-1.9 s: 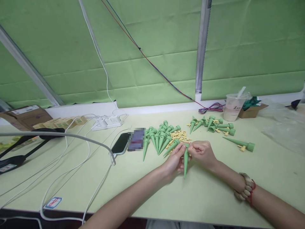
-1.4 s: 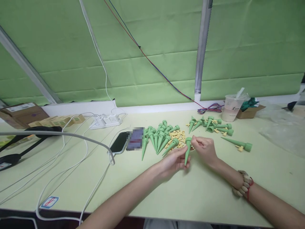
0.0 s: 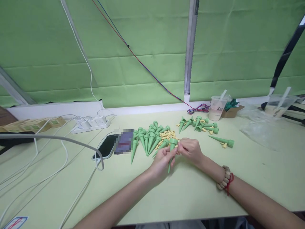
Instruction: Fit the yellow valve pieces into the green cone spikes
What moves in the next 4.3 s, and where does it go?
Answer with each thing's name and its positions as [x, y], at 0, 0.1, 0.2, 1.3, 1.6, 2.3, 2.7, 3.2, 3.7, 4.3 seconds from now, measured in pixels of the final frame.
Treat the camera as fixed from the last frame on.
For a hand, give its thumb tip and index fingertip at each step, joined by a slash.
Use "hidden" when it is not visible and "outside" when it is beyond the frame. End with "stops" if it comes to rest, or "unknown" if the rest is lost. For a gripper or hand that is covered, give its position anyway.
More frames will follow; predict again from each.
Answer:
green cone spike: [172, 153] [168, 144] [167, 143] [164, 144] [163, 145] stops
yellow valve piece: hidden [174, 145] [173, 143] [171, 144] [169, 146] [170, 147] [169, 148] [170, 150] [168, 149] [168, 149]
left hand: [178, 147]/[172, 157] [175, 144]/[168, 153] [174, 143]/[165, 151] [170, 142]/[169, 148] [166, 144]/[167, 147] [165, 146]/[169, 148] [163, 147]/[169, 153] [162, 147]/[168, 155] stops
right hand: [179, 143]/[181, 152] [176, 141]/[177, 147] [174, 141]/[174, 142] [172, 144]/[171, 143] [170, 143]/[169, 148] [169, 144]/[175, 152] [167, 146]/[175, 155] [169, 154]/[175, 154] [170, 153]/[173, 153] [172, 153]/[170, 152]

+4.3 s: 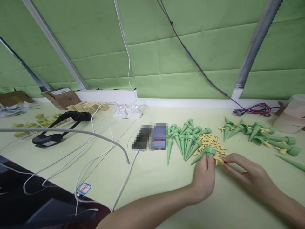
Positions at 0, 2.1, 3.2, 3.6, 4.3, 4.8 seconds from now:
green cone spike: [210, 154] [213, 154] [213, 151] [202, 146] [216, 151] [217, 153]
yellow valve piece: [219, 160] [221, 158] [221, 155] [222, 155] [223, 155] [230, 162]
left hand: [211, 154]/[216, 163] [219, 154]/[217, 161] [219, 153]/[214, 161] [208, 144]/[207, 156] [223, 154]/[217, 161] unknown
right hand: [226, 167]/[223, 164] [223, 159]/[218, 155] [223, 157]/[219, 154] [234, 158]/[231, 162] [224, 159]/[220, 156] [232, 162]/[241, 171]

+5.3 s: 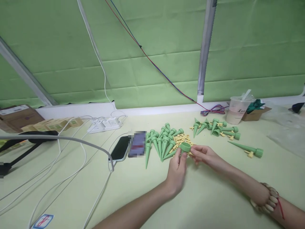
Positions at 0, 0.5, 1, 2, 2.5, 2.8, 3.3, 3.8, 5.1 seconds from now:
green cone spike: [184, 150] [185, 152] [184, 148] [186, 149] [202, 132] [187, 148] [186, 145] [186, 146] [189, 150]
yellow valve piece: [191, 153] [190, 155] [188, 153] [192, 154] [210, 135] [194, 152] [190, 148] [191, 151] [194, 155]
right hand: [190, 150]/[188, 153] [188, 156]/[193, 156] [189, 155]/[191, 156] [190, 157]/[196, 164] [208, 135]/[209, 141] [191, 152]/[195, 155] [191, 148]/[186, 145] [190, 153]/[194, 157] [190, 155]/[197, 162]

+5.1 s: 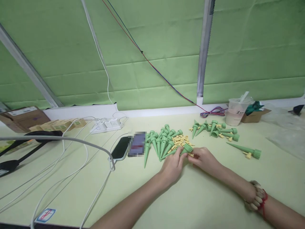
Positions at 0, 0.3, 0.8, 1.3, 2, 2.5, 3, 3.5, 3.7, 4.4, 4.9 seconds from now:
green cone spike: [186, 150] [185, 147] [184, 148] [183, 147] [184, 147] [185, 147] [185, 146] [187, 149] [186, 149] [182, 143] [185, 146]
yellow valve piece: [191, 155] [192, 152] [189, 153] [187, 153] [190, 153] [191, 152] [186, 153] [188, 155] [190, 153] [187, 149] [190, 152]
left hand: [184, 153]/[184, 152] [187, 151]/[188, 151] [184, 151]/[186, 147] [183, 151]/[182, 152] [183, 151]/[183, 148] [183, 150]/[183, 149] [181, 148]/[184, 148] [182, 151]/[184, 148] [184, 151]/[183, 150] [179, 147]/[181, 146] [183, 150]/[183, 147]
right hand: [187, 155]/[194, 162] [189, 150]/[193, 155] [188, 152]/[183, 152] [187, 154]/[191, 156] [185, 155]/[191, 156] [190, 152]/[193, 153] [187, 154]/[186, 156] [185, 160]/[191, 161] [186, 155]/[195, 159] [186, 151]/[181, 154] [185, 155]/[185, 158]

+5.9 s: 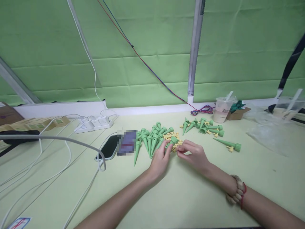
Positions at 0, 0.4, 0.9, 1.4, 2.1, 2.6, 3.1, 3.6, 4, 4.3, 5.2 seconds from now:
green cone spike: [169, 144] [172, 141] [174, 142] [172, 140] [174, 140] [168, 139] [172, 141] [168, 147] stops
yellow valve piece: [177, 147] [176, 147] [178, 147] [174, 147] [176, 147] [174, 145] [178, 147] [165, 154] stops
left hand: [171, 145]/[172, 144] [171, 145]/[171, 143] [171, 144]/[173, 145] [169, 144]/[170, 142] [171, 144]/[171, 143] [167, 143]/[168, 143] [169, 143]/[170, 143] [158, 136]/[157, 131] [156, 139]/[158, 136] [159, 139]/[157, 134] [165, 142]/[166, 138]
right hand: [177, 150]/[180, 153] [173, 148]/[173, 151] [178, 149]/[182, 152] [175, 147]/[173, 143] [180, 146]/[182, 153] [173, 148]/[173, 144] [178, 148]/[176, 149] [177, 146]/[177, 139] [187, 142]/[186, 131] [212, 139]/[212, 136] [211, 140]/[207, 139]

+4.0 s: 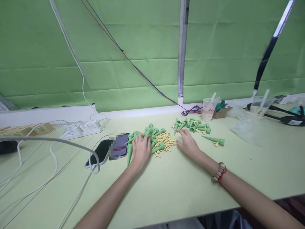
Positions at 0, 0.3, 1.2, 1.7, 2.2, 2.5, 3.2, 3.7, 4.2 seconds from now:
yellow valve piece: [157, 154] [157, 154] [157, 154] hidden hidden hidden [161, 152] [164, 147] [166, 147]
left hand: [148, 140]/[150, 137] [151, 140]/[150, 136] [156, 143]/[158, 139] [157, 144]/[159, 140] [157, 144]/[159, 141] [158, 143]/[159, 140] [157, 141]/[156, 144] [162, 144]/[163, 149] unknown
right hand: [178, 141]/[176, 131] [200, 137]/[201, 134] [200, 138]/[196, 137] [204, 141]/[198, 141] [200, 140]/[195, 141] [184, 134]/[177, 131] [164, 149]/[164, 146] [166, 146]/[164, 145] [165, 147]/[167, 148]

